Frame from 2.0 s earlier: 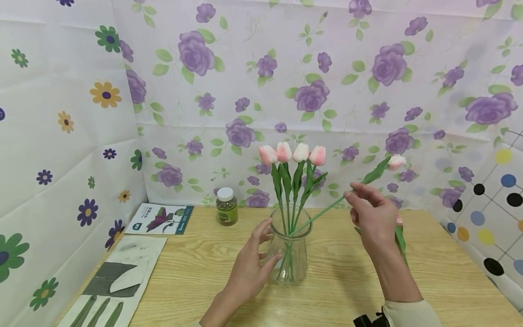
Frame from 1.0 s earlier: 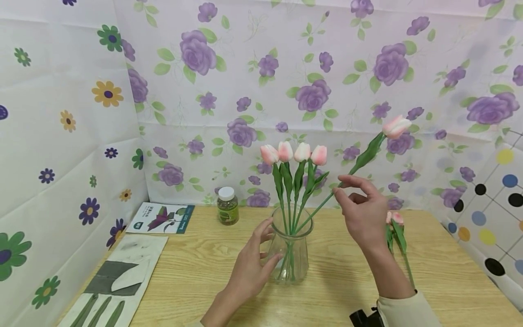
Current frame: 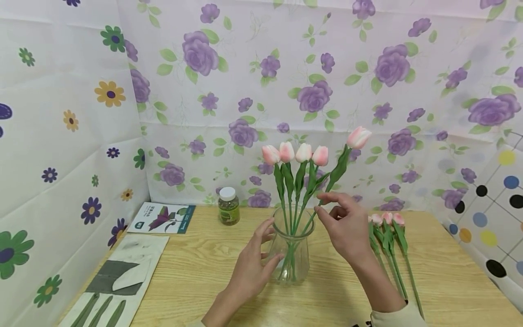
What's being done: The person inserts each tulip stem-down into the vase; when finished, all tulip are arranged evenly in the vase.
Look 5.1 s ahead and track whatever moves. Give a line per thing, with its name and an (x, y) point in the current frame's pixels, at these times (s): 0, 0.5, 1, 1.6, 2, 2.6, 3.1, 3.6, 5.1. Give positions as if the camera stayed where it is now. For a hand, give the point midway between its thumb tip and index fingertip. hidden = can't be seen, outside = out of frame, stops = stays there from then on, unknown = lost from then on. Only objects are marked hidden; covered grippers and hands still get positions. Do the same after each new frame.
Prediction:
pink tulip with green stem: (327, 190) (319, 196) (316, 199) (312, 203) stops
right hand: (312, 203) (306, 208) (305, 211) (305, 213) (305, 214) (323, 212) (344, 213) (360, 219) (372, 248)

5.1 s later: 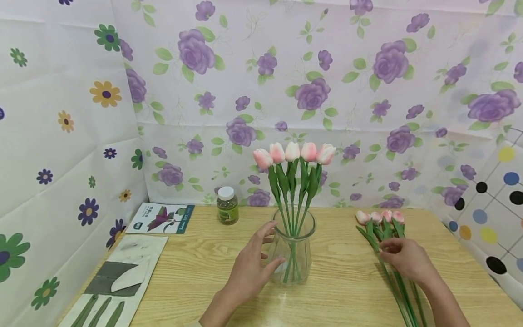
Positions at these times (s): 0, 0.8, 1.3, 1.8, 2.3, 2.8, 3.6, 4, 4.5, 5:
pink tulip with spreading leaves: (382, 261) (381, 260) (378, 262) (372, 255) (366, 246) (361, 238) (357, 229) (356, 222) (360, 216) (364, 209)
right hand: (372, 246) (366, 256) (363, 258) (359, 248) (357, 234) (353, 226) (349, 218) (349, 211) (354, 206) (358, 200)

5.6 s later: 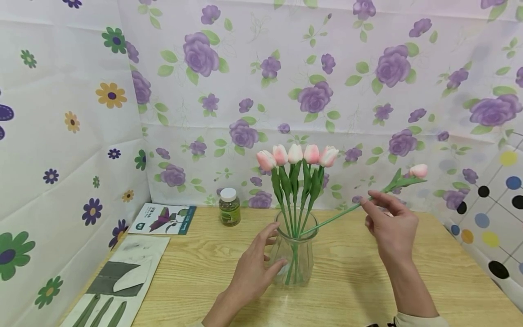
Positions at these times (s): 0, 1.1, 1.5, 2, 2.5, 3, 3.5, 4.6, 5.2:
pink tulip with spreading leaves: (366, 203) (355, 192) (347, 194) (329, 197) (314, 199) (304, 203) (295, 205) (292, 208) (292, 208)
right hand: (358, 195) (338, 196) (331, 198) (314, 207) (301, 215) (293, 221) (290, 223) (333, 213) (374, 223)

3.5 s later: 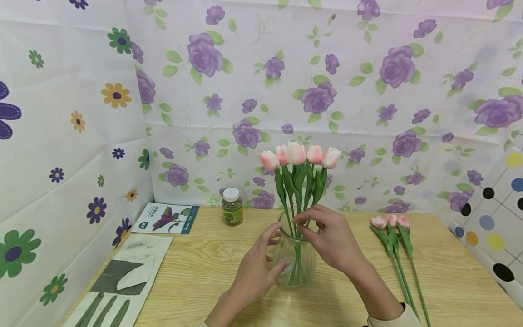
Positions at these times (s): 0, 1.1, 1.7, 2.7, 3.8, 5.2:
right hand: (293, 224) (336, 214) (378, 224) (389, 246) (386, 259) (374, 266)

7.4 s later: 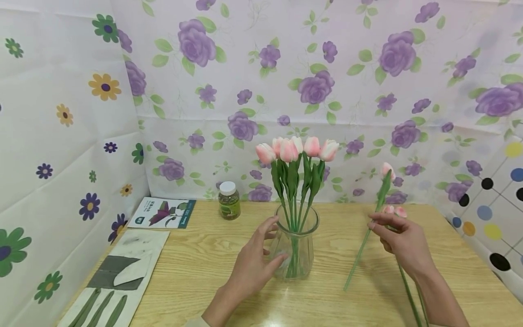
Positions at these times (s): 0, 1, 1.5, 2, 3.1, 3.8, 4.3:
pink tulip with green stem: (370, 226) (371, 200) (369, 195) (366, 192) (356, 179) (321, 191) (305, 197)
right hand: (363, 218) (363, 194) (361, 188) (359, 186) (343, 185) (311, 202) (299, 212)

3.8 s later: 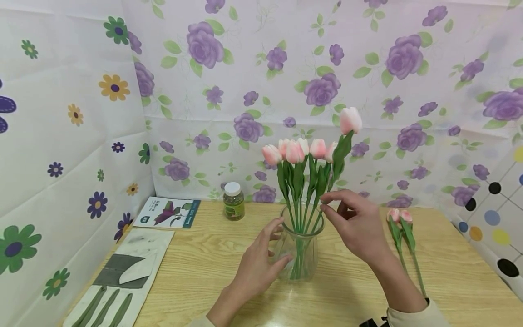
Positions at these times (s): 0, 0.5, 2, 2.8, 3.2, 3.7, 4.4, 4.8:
pink tulip with green stem: (327, 193) (310, 199) stops
right hand: (316, 203) (304, 214) (326, 211) (379, 208) (387, 213) (391, 225) (396, 236) (395, 241)

